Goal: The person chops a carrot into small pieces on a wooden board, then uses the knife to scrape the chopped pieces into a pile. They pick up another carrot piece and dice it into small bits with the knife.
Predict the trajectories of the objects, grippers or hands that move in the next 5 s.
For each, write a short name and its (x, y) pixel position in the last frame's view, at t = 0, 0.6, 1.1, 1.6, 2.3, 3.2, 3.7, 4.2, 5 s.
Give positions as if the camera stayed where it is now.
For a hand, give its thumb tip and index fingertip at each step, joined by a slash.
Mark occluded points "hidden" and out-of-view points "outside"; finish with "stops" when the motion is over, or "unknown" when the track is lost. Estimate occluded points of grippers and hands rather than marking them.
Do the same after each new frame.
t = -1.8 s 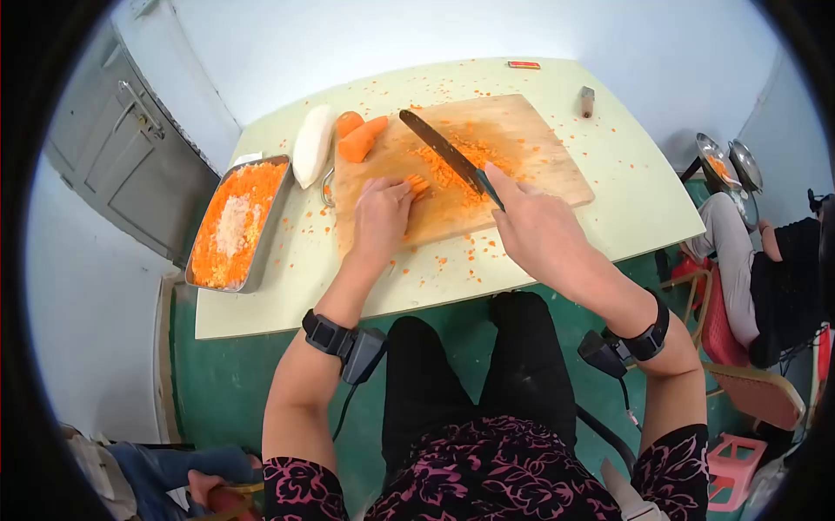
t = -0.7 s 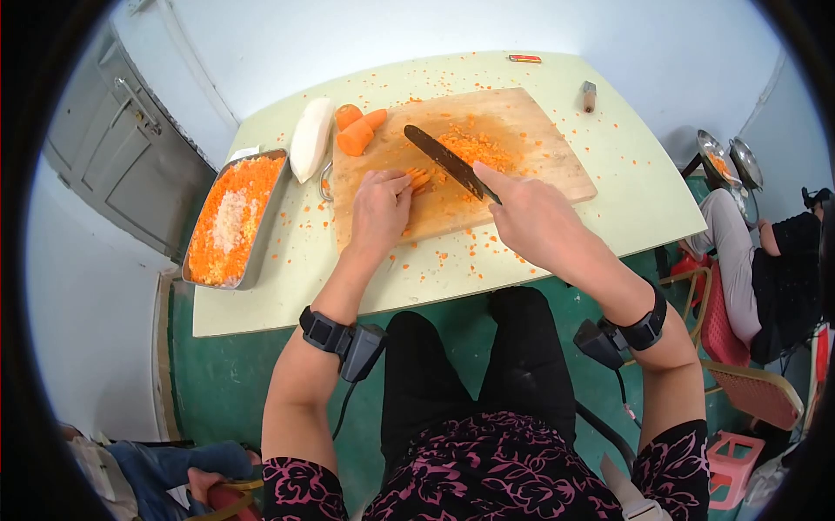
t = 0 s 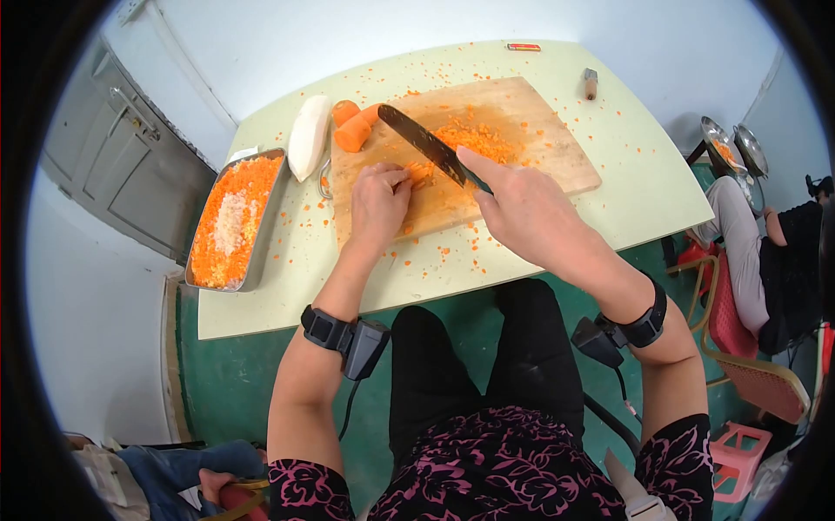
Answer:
black kitchen knife with teal handle: (437, 152) (431, 151) (432, 152) (429, 152) (423, 170) (425, 167) (434, 175) (435, 153) (436, 161)
right hand: (486, 200)/(469, 157) (476, 199)/(460, 156) (482, 193)/(463, 156) (471, 193)/(458, 156) (474, 209)/(455, 168) (476, 207)/(457, 168) (495, 215)/(490, 192) (495, 212)/(492, 171) (495, 213)/(490, 175)

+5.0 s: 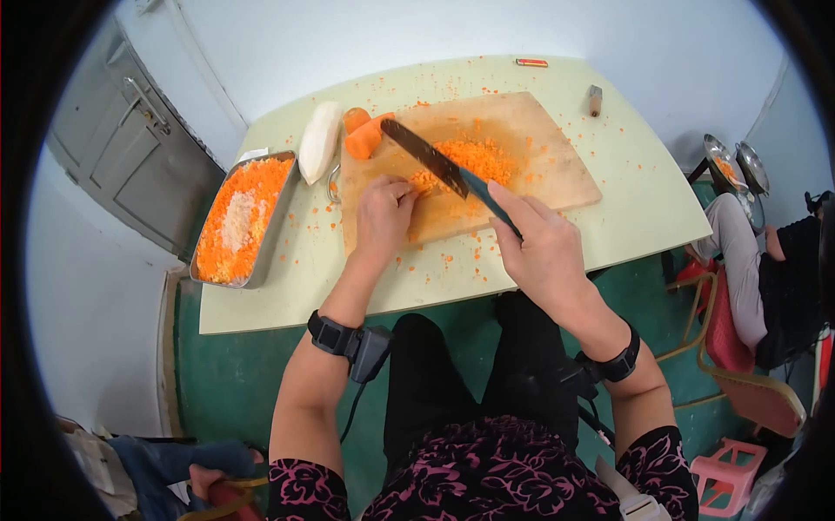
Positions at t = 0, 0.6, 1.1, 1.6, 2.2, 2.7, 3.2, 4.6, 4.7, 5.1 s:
black kitchen knife with teal handle: (445, 171) (458, 170) (450, 175) (439, 169) (436, 185) (433, 183) (433, 181) (440, 178) (441, 171) (434, 184)
right hand: (499, 223)/(495, 185) (504, 218)/(500, 186) (497, 220)/(493, 189) (486, 224)/(482, 188) (481, 231)/(477, 199) (476, 231)/(474, 197) (479, 231)/(475, 198) (482, 224)/(482, 188) (486, 223)/(486, 185) (478, 229)/(474, 196)

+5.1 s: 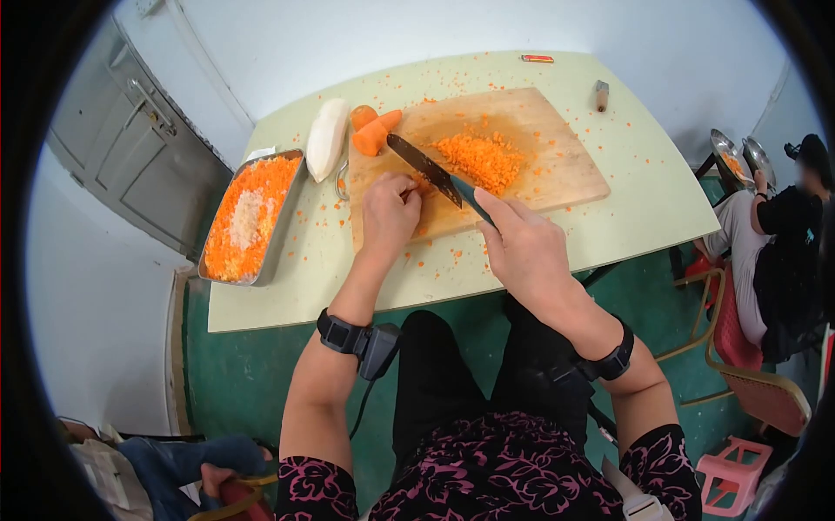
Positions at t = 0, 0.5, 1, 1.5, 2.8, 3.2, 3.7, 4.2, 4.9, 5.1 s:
right hand: (487, 224)/(483, 191) (483, 228)/(479, 193) (486, 226)/(484, 191) (488, 227)/(484, 192) (486, 236)/(483, 199) (492, 226)/(491, 195) (490, 233)/(487, 194) (487, 240)/(481, 207) (485, 234)/(481, 198) (500, 217)/(503, 184)

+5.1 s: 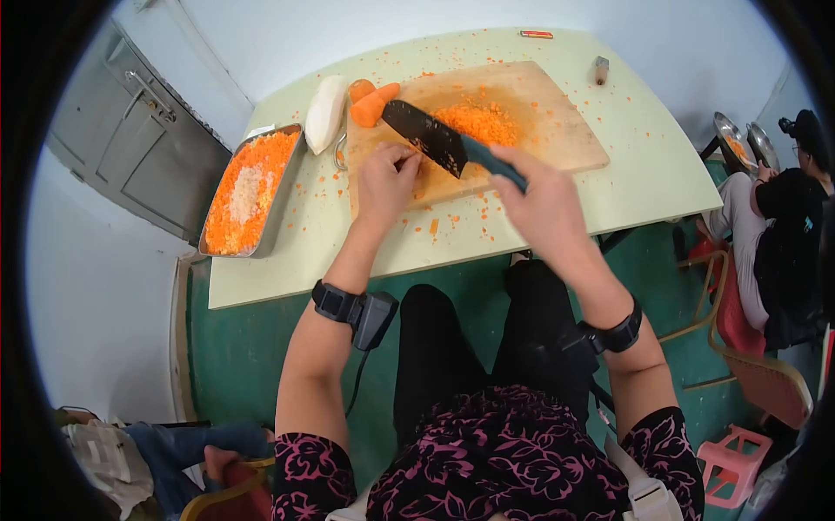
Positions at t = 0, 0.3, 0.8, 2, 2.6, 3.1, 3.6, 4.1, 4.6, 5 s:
black kitchen knife with teal handle: (445, 145) (477, 121) (496, 120) (471, 116) (433, 151) (426, 155) (426, 144) (429, 141) (430, 155) (423, 148)
small carrot sliver: (433, 227) (433, 227) (434, 227) (403, 164) hidden hidden hidden hidden hidden hidden
left hand: (414, 157)/(411, 155) (403, 148)/(399, 143) (436, 236)/(422, 228) (408, 166)/(402, 156) (406, 165)/(404, 159) stops
right hand: (495, 178)/(498, 145) (528, 158)/(529, 142) (536, 159)/(538, 146) (522, 165)/(529, 138) (483, 200)/(478, 162) (473, 208)/(469, 170) (476, 198)/(474, 160) (482, 199)/(479, 158) (482, 205)/(477, 169) (476, 204)/(473, 164)

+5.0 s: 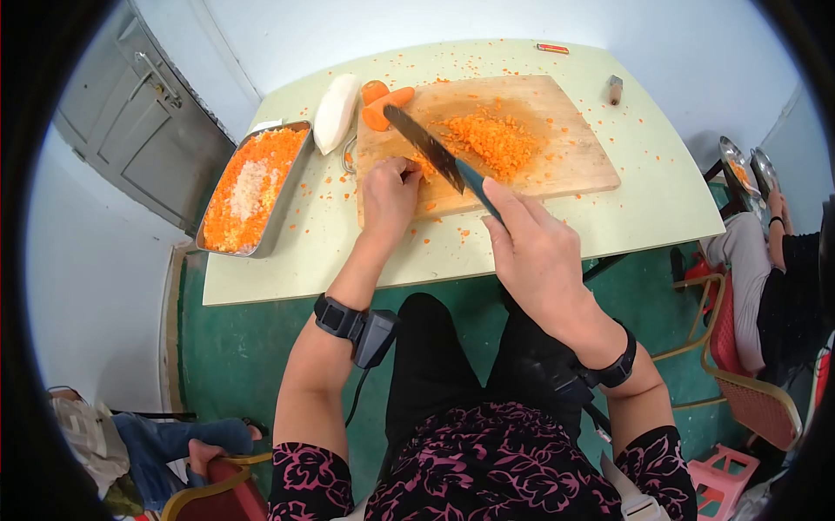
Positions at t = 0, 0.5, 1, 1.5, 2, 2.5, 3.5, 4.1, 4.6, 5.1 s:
black kitchen knife with teal handle: (444, 160) (441, 162) (439, 168) (437, 167) (434, 161) (452, 150) (458, 146) (451, 146) (450, 153) (444, 160)
right hand: (492, 222)/(493, 182) (492, 220)/(492, 179) (487, 220)/(484, 183) (486, 220)/(482, 187) (482, 217)/(482, 179) (504, 206)/(508, 170) (504, 210)/(511, 170) (498, 205)/(501, 168) (494, 209)/(495, 172) (491, 209)/(491, 172)

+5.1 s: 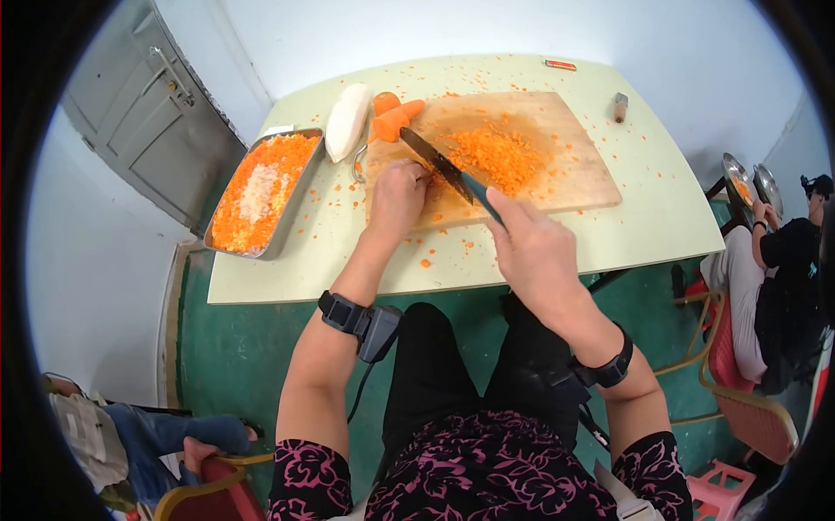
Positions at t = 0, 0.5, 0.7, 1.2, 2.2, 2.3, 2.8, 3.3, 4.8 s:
left hand: (423, 177)/(424, 173) (421, 178)/(424, 176) (419, 178)/(422, 174) (415, 179)/(415, 175) (418, 179)/(421, 175) (418, 178)/(421, 174) (404, 175)/(404, 169) (411, 176)/(412, 171) (426, 181)/(425, 178)

